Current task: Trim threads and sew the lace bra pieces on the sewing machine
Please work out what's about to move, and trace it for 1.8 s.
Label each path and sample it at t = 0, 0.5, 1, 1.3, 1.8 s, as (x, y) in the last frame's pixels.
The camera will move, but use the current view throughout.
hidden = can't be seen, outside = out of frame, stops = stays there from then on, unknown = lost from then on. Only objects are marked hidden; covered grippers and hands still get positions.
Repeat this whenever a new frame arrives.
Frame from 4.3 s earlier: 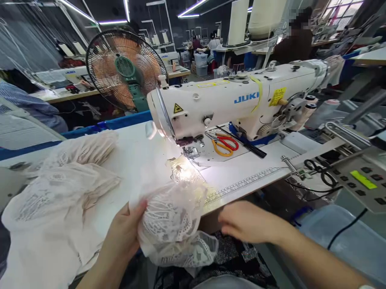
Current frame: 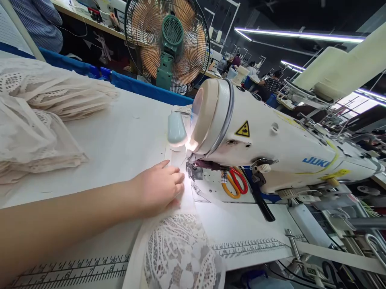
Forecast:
pale pink lace bra piece: (176, 249) (174, 233) (173, 217) (173, 217) (165, 213)

